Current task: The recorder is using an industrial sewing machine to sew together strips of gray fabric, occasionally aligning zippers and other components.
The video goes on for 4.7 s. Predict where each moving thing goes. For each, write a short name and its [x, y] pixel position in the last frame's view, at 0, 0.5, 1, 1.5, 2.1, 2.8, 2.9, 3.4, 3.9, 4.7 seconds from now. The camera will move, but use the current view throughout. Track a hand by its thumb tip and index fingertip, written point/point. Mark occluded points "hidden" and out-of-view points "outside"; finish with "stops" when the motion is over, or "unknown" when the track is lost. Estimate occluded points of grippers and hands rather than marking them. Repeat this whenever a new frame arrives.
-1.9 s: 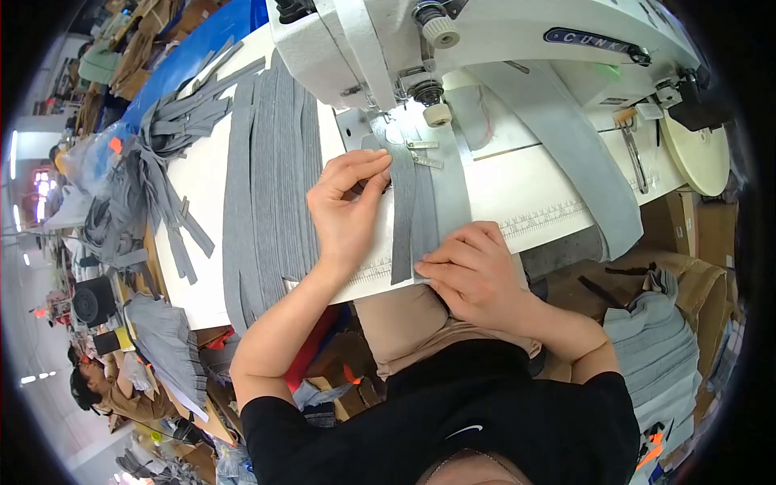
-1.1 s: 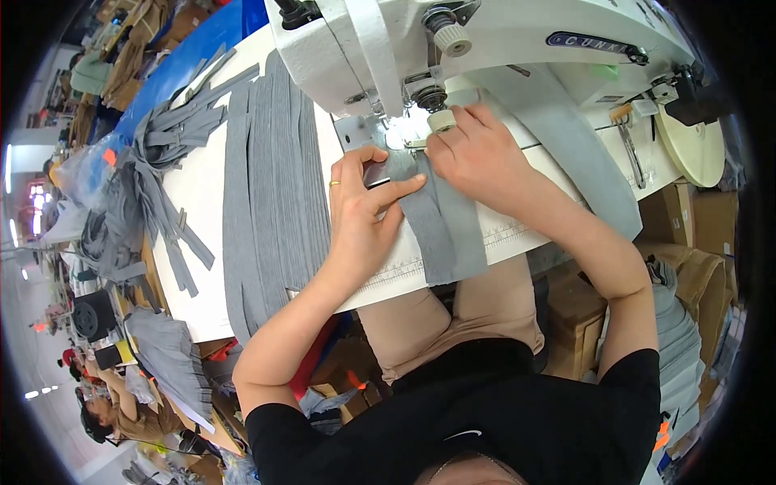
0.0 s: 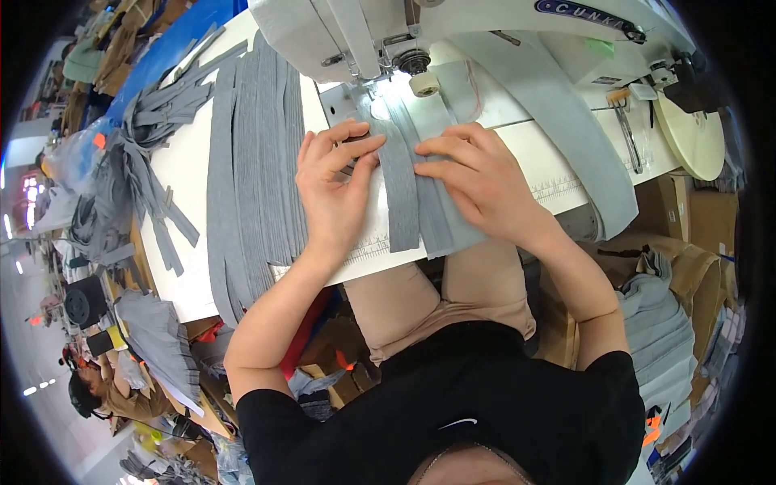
gray fabric strips joined with zipper: [420, 179] [409, 152] [406, 124] [394, 111] [393, 102] hidden hidden hidden hidden hidden
wide light gray fabric strip: hidden hidden hidden hidden hidden hidden hidden [554, 100] [482, 172] [459, 207]
left hand: [373, 155]/[380, 141] [375, 153]/[382, 134] [379, 153]/[386, 135] [383, 151]/[381, 137] [384, 157]/[379, 131] [384, 157]/[376, 128] [384, 157]/[375, 129] [386, 155]/[376, 125] [486, 142]/[486, 134] [180, 198]/[174, 212]
right hand: [447, 180]/[426, 169] [451, 179]/[421, 165] [452, 171]/[424, 153] [435, 144]/[409, 126] [437, 141]/[411, 120] [466, 130]/[447, 106] [480, 122]/[465, 97] [569, 91]/[576, 93] [491, 257]/[500, 245] [477, 140]/[486, 144]

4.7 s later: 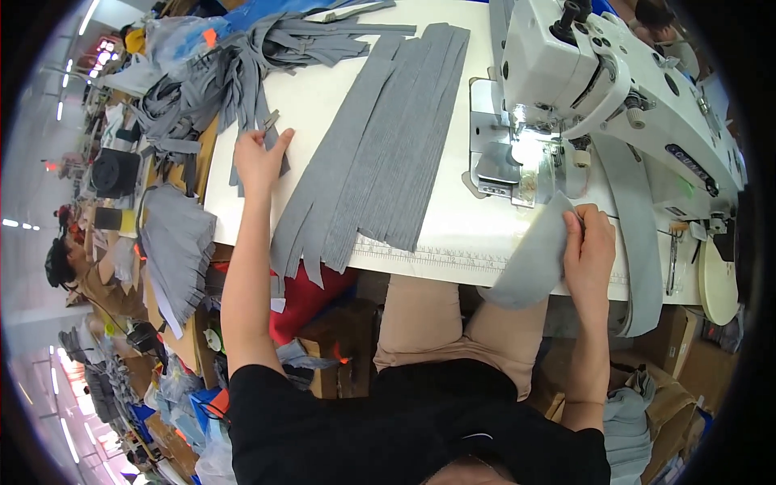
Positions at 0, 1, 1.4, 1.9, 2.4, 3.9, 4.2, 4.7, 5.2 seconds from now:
wide light gray fabric strip: [533, 261] [476, 290] [497, 311] [567, 297] [563, 307] [574, 307] [571, 303] [565, 280] [546, 261]
gray zipper with metal pulls: [269, 131] [474, 187] [471, 250] [535, 279] [534, 284] [535, 282] [533, 277] [525, 260] [512, 251]
left hand: [280, 125]/[264, 135] [465, 167]/[440, 152] [468, 171]/[486, 180] [525, 285]/[529, 270] [534, 273]/[535, 267] [536, 253]/[543, 235] [533, 249]/[539, 234] [525, 227]/[520, 197] [498, 198]/[491, 164]
right hand: [572, 215]/[576, 221] [476, 270]/[482, 268] [501, 349]/[505, 343] [563, 278]/[564, 271] [558, 274]/[566, 264] [562, 246]/[567, 246] [559, 244]/[567, 242] [543, 214]/[549, 214] [528, 165]/[532, 170]

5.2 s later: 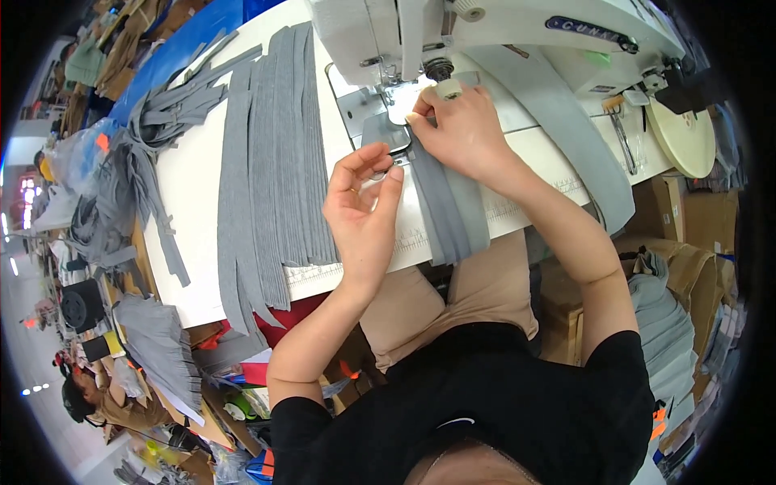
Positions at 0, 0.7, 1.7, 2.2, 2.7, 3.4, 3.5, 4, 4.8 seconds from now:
wide light gray fabric strip: [470, 212] [473, 206] [470, 206] [470, 209] [473, 183] [473, 183] [473, 183] [473, 183] [459, 208]
gray zipper with metal pulls: [441, 212] [448, 207] [448, 209] [448, 206] [427, 151] [427, 151] [427, 151] [427, 151] [433, 209]
narrow dark gray fabric strip: hidden hidden hidden [247, 185] [251, 186] [438, 218] [444, 221] [448, 244] [430, 218]
left hand: [395, 172]/[373, 143] [354, 91]/[369, 68] [358, 102]/[357, 68] [250, 148]/[226, 141] [246, 129]/[245, 133] [407, 170]/[411, 175] [422, 178]/[423, 179] [436, 192]/[438, 187] [384, 155]/[389, 133]
right hand: [417, 121]/[426, 124] [408, 95]/[426, 91] [402, 102]/[415, 97] [440, 115]/[452, 79] [413, 180]/[418, 137] [456, 220]/[464, 191] [449, 213]/[460, 187] [437, 213]/[438, 208] [407, 153]/[422, 147]

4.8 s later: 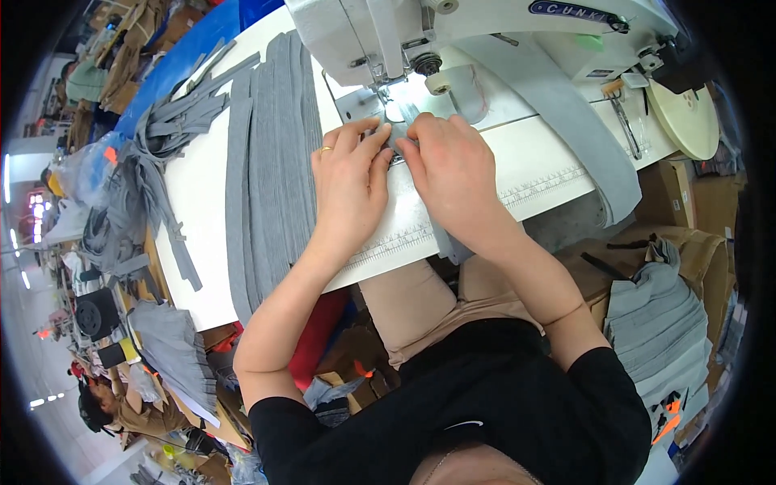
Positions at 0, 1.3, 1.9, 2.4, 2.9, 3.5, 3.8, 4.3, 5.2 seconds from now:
wide light gray fabric strip: [458, 200] [455, 201] hidden hidden hidden [468, 197] [461, 196] [462, 202] [471, 212]
gray zipper with metal pulls: [434, 204] hidden hidden hidden hidden [447, 202] [433, 196] [433, 209] [442, 218]
narrow dark gray fabric strip: [432, 212] [428, 202] [423, 208] [425, 212] [423, 215] [417, 194] [369, 196] [378, 228] [422, 228]
left hand: [383, 153]/[386, 131] [374, 114]/[371, 108] [372, 112]/[366, 105] [369, 110]/[365, 106] [368, 110]/[361, 108] [415, 183]/[391, 199] [357, 174]/[376, 186] [344, 225]/[382, 236] [455, 279]/[459, 275]
right hand: [405, 150]/[419, 143] [407, 139]/[425, 136] [406, 138]/[423, 135] [412, 137]/[426, 133] [408, 133]/[421, 129] [445, 239]/[458, 231] [450, 260]/[467, 247] [442, 291]/[457, 281] [466, 306]/[475, 297]

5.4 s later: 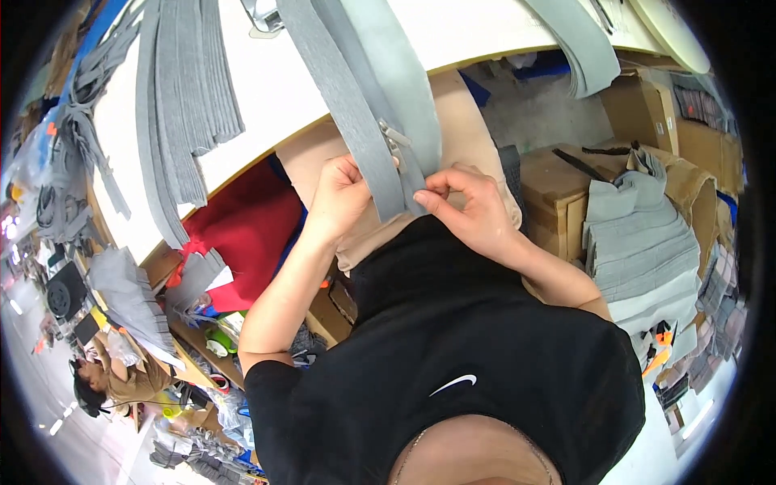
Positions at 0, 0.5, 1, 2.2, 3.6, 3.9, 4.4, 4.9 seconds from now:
wide light gray fabric strip: [406, 85] [407, 100] [415, 98] [394, 84] [394, 62] [391, 55] [381, 35] [365, 9]
gray zipper with metal pulls: [370, 91] [371, 101] [373, 109] [360, 96] [366, 78] [361, 67] [348, 48] [338, 30]
narrow dark gray fabric strip: [348, 109] [349, 120] [295, 140] [324, 110] [322, 47] [319, 52] [318, 51] [313, 37]
left hand: [390, 169]/[397, 161] [404, 187]/[404, 184] [326, 120]/[359, 113] [366, 113]/[364, 137] [287, 17]/outside stops
right hand: [418, 197]/[430, 191] [421, 219]/[431, 200] [444, 236]/[432, 226] [430, 236]/[424, 230] [421, 217]/[409, 209] [412, 197]/[400, 186] [392, 148]/[378, 135] [359, 95]/[350, 79]

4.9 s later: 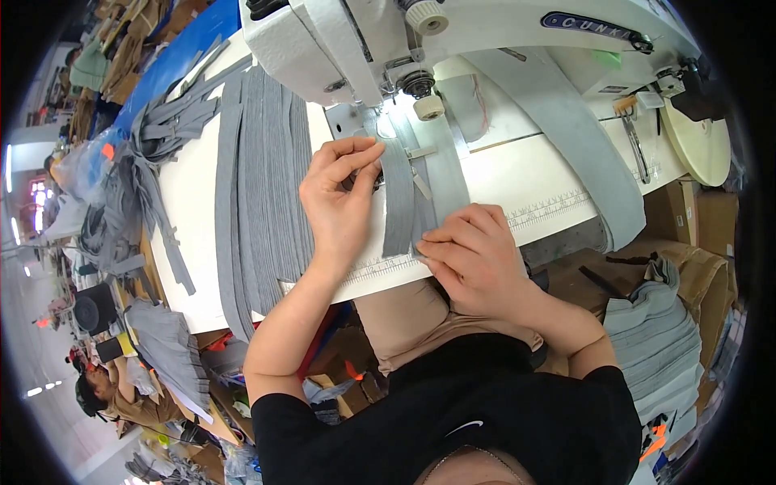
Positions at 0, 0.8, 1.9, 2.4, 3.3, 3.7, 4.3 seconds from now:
wide light gray fabric strip: [447, 176] [458, 189] [457, 194] [452, 185] [434, 151] [425, 133] hidden
gray zipper with metal pulls: [422, 194] [432, 201] [429, 192] [426, 185] [415, 157] [406, 137] hidden
narrow dark gray fabric strip: [399, 194] [409, 167] [404, 187] [406, 185] [397, 158] [391, 137] hidden
left hand: [376, 163]/[380, 145] [387, 186]/[396, 156] [374, 169]/[380, 158] [383, 172]/[388, 158] [377, 167]/[385, 147] [385, 166]/[386, 146] [399, 171]/[386, 148]
right hand: [433, 261]/[429, 249] [433, 185]/[434, 157] [449, 160]/[427, 150] [447, 165]/[424, 156] [453, 162]/[421, 145] [450, 159]/[419, 138] [523, 130]/[508, 105]

